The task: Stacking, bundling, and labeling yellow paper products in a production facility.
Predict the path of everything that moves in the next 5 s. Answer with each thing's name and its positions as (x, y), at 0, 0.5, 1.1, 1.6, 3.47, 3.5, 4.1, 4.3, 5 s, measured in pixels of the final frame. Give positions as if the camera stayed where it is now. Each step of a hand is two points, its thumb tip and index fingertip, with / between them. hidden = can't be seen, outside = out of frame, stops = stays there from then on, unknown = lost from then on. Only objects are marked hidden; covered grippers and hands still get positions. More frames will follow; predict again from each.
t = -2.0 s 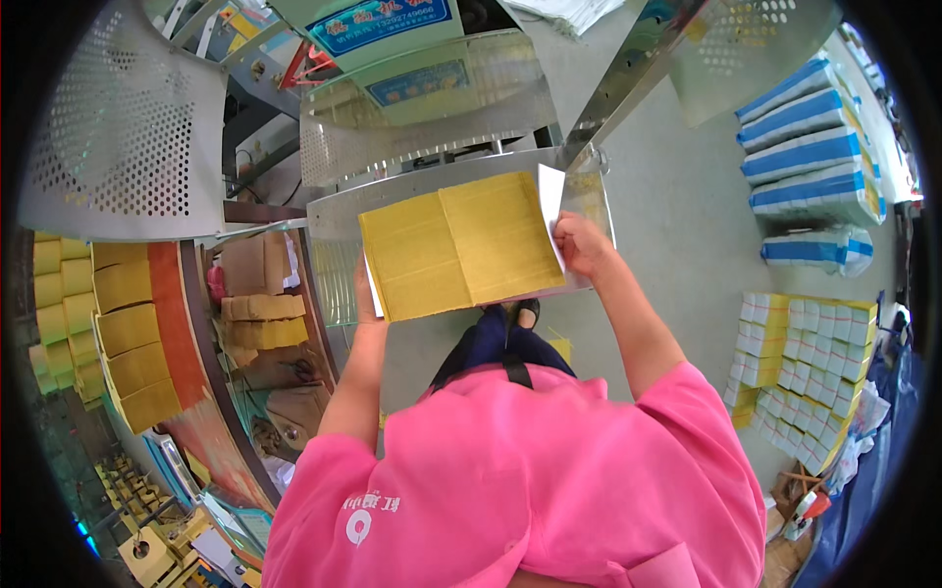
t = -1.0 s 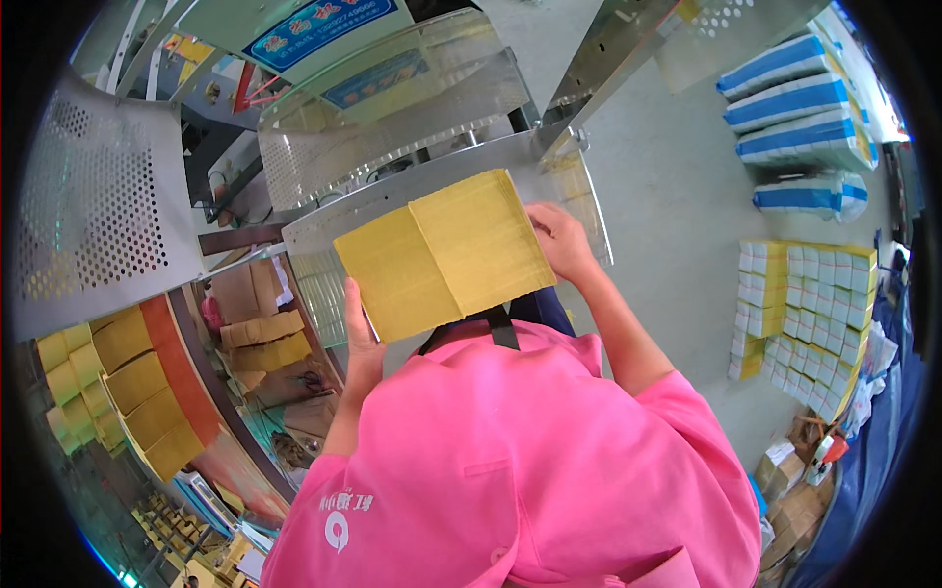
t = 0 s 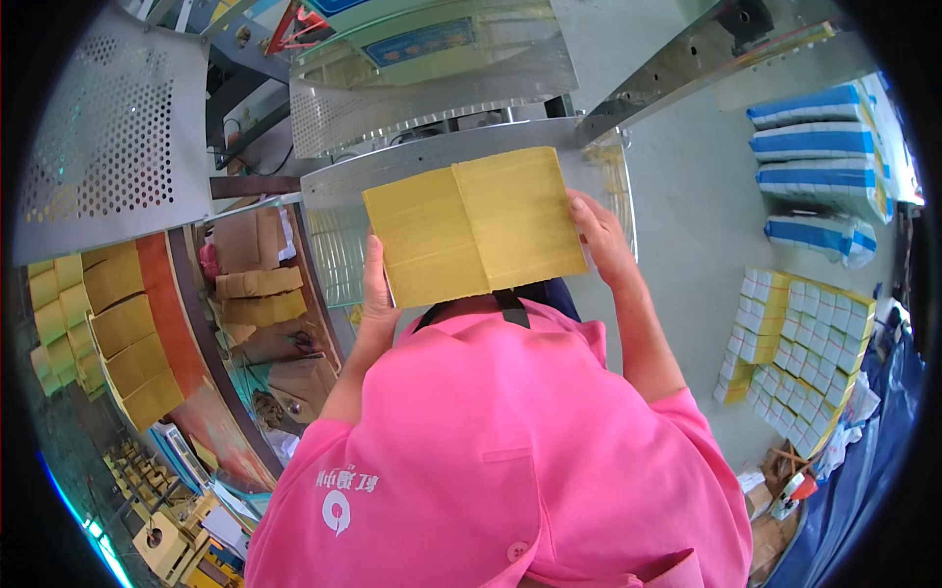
yellow paper bundle with white end sheets: (474, 226) (475, 226) (478, 221) (498, 154) (492, 186) (493, 180) (502, 173) (496, 173) (494, 170)
left hand: (367, 238)/(401, 217) (377, 239)/(398, 217) (397, 223)/(413, 217) (416, 192)/(420, 175) (372, 183)/(412, 182) (378, 183)/(418, 189) (398, 176)/(422, 179) (391, 178)/(417, 182) (387, 173)/(410, 174)
right hand: (576, 201)/(560, 196) (576, 203)/(560, 200) (564, 199)/(552, 194) (584, 154)/(584, 131) (587, 177)/(586, 153) (585, 175)/(584, 154) (608, 164)/(597, 157) (606, 166)/(591, 163) (593, 156)/(589, 162)

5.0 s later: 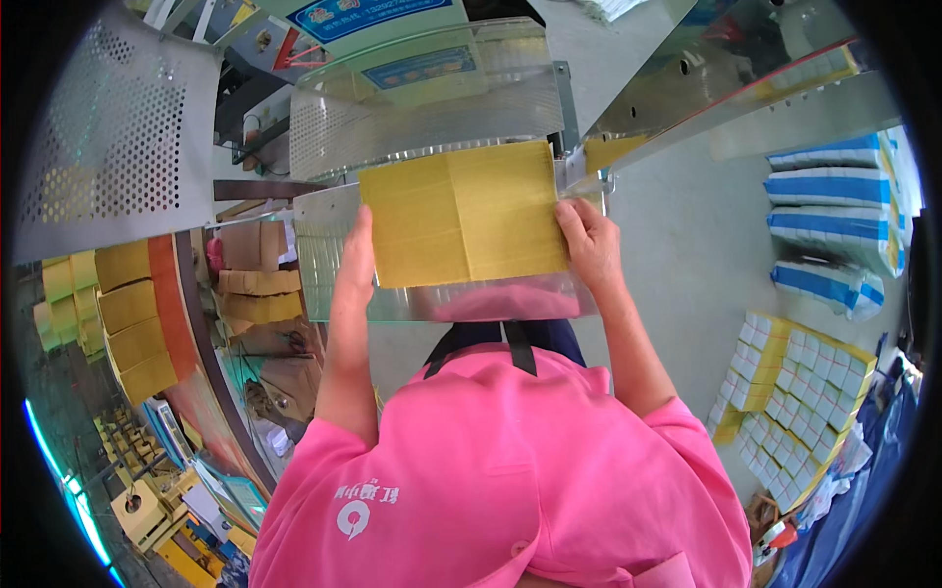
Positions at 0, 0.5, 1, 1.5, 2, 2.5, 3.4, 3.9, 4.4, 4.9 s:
yellow paper bundle with white end sheets: (462, 213) (469, 216) (468, 215) (461, 153) (463, 151) (467, 155) (434, 213) (421, 251) (425, 258) (430, 253)
left hand: (362, 208)/(389, 207) (362, 213)/(393, 206) (377, 211)/(404, 192) (374, 145)/(404, 131) (384, 153)/(399, 130) (394, 157)/(419, 152) (354, 215)/(382, 207) (340, 233)/(361, 228) (334, 239)/(346, 244) (349, 214)/(376, 213)
right hand: (561, 206)/(561, 209) (568, 201)/(564, 218) (569, 211)/(549, 185) (548, 148)/(541, 126) (548, 144)/(535, 121) (552, 147)/(533, 139) (516, 201)/(510, 176) (495, 263)/(499, 247) (528, 264)/(518, 265) (520, 235)/(510, 233)

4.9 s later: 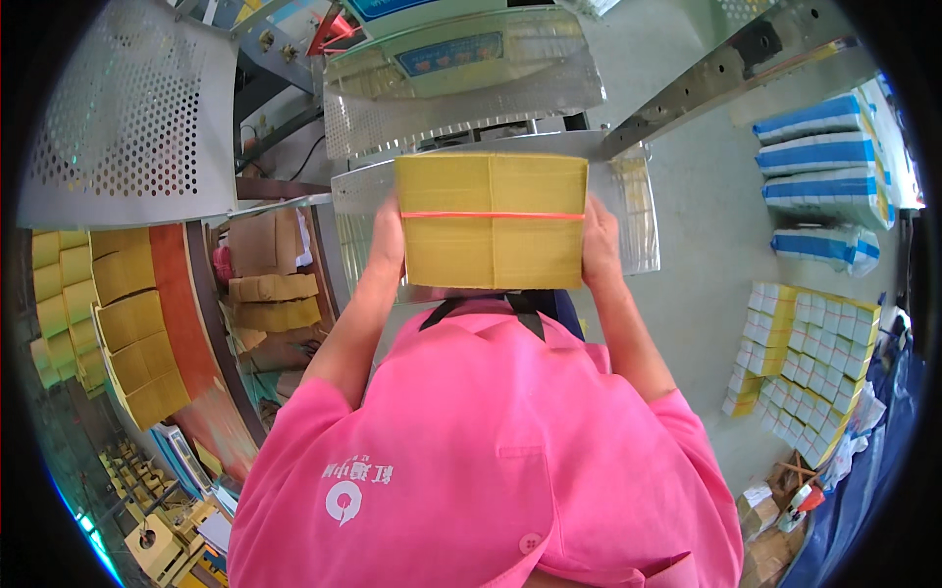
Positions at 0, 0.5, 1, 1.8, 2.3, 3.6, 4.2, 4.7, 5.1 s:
yellow paper bundle with white end sheets: (492, 220) (502, 218) (565, 263) (740, 463) (783, 438) (761, 388) stops
left hand: (404, 184)/(429, 185) (425, 222)/(420, 194) (440, 279)/(449, 256) (748, 400)/(738, 397) (780, 396)/(773, 399) (740, 378)/(737, 380) (731, 380)/(721, 369) (653, 465)/(648, 465) (659, 504)/(658, 502)
right hand: (581, 197)/(566, 199) (606, 198)/(597, 177) (613, 249)/(604, 225) (713, 468)/(710, 463) (755, 448)/(753, 442) (754, 404)/(747, 403) (738, 415)/(731, 414) (731, 442)/(727, 436) (735, 403)/(737, 397)

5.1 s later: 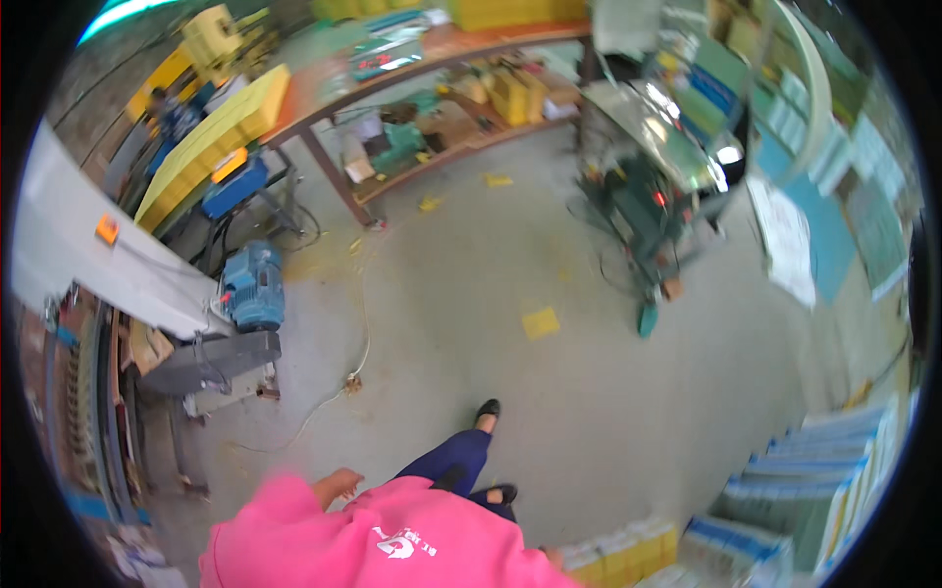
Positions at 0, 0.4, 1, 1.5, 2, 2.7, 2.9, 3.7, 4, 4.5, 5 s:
white paper sheet: hidden (410, 31) (410, 31) (410, 31) (415, 38) (408, 15) (412, 10) (408, 23) (413, 18) (416, 22) outside
white paper sheet: hidden hidden hidden hidden hidden (410, 23) (414, 17) (450, 18) (414, 11) (415, 16) (483, 33)
left hand: (359, 481)/(359, 483) (375, 424)/(374, 431) (363, 233)/(368, 244) (388, 88)/(394, 94) (396, 30)/(402, 33) (397, 28)/(397, 34) (394, 28)/(398, 35) (397, 26)/(396, 30) (404, 23)/(402, 27) (404, 27)/(404, 30) outside
right hand: (527, 546)/(533, 547) (524, 428)/(529, 430) (513, 325)/(515, 328) (481, 88)/(482, 96) (431, 37)/(437, 40) (424, 21)/(425, 26) (426, 15)/(424, 20) (461, 24)/(458, 21) (429, 21)/(432, 21) (433, 26)/(433, 28) (490, 37)/(491, 38)

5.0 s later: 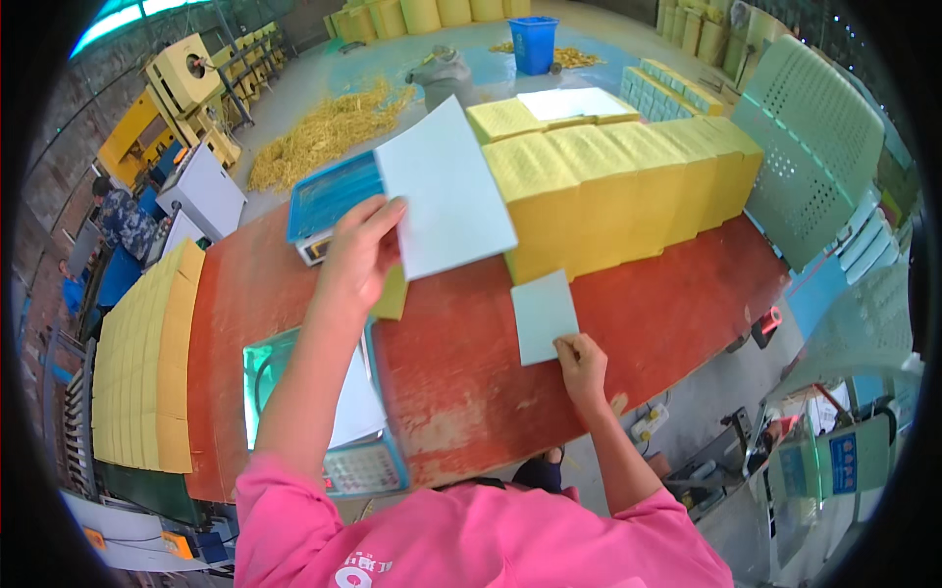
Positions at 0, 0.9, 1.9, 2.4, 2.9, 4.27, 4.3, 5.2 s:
yellow paper stack: (539, 218) (539, 218) (536, 275) (560, 426) (519, 413) (727, 551) (727, 551) (738, 559)
white paper sheet: (445, 188) (492, 175) (514, 239) (533, 422) hidden hidden hidden hidden
white paper sheet: (545, 316) (530, 339) (598, 369) (602, 481) (545, 462) outside outside hidden
left hand: (400, 199)/(404, 207) (475, 173)/(467, 161) (537, 202)/(533, 195) (552, 382)/(586, 351) (536, 365)/(539, 342) (730, 513)/(730, 512) (730, 515)/(729, 513) (736, 524)/(733, 521)
right hand: (562, 343)/(563, 344) (553, 363)/(557, 362) (624, 398)/(624, 375) (590, 472)/(575, 465) (557, 492)/(552, 479) outside/(731, 586) outside/(729, 586) (762, 584)/(757, 575)

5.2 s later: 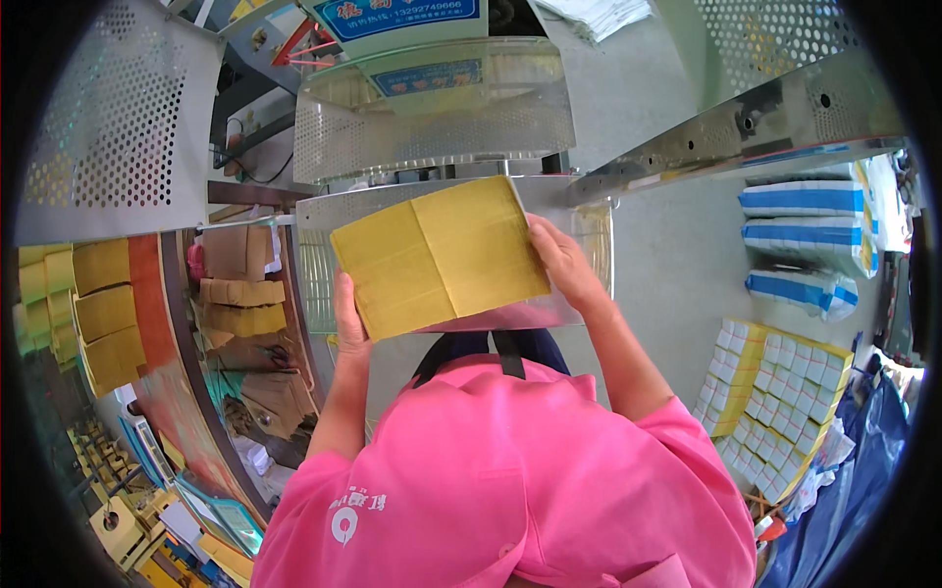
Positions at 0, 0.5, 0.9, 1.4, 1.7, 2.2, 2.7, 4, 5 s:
yellow paper stack: (439, 257) (442, 259) (444, 253) (494, 207) (510, 196) (508, 197) (515, 199) (486, 221) (476, 163)
white paper sheet: hidden hidden hidden (394, 242) (415, 233) hidden hidden hidden hidden
left hand: (338, 277)/(363, 256) (339, 273)/(365, 254) (350, 258)/(376, 248) (416, 243)/(410, 218) (427, 218)/(426, 194) (420, 223)/(423, 187) (423, 223)/(431, 199) (382, 203)/(420, 198) (391, 157)/(392, 138)
right hand: (534, 228)/(519, 220) (540, 223)/(522, 221) (531, 225)/(516, 222) (581, 220)/(582, 201) (618, 239)/(621, 206) (439, 224)/(425, 167) (605, 255)/(613, 227) (577, 223)/(570, 214) (557, 167)/(556, 135)

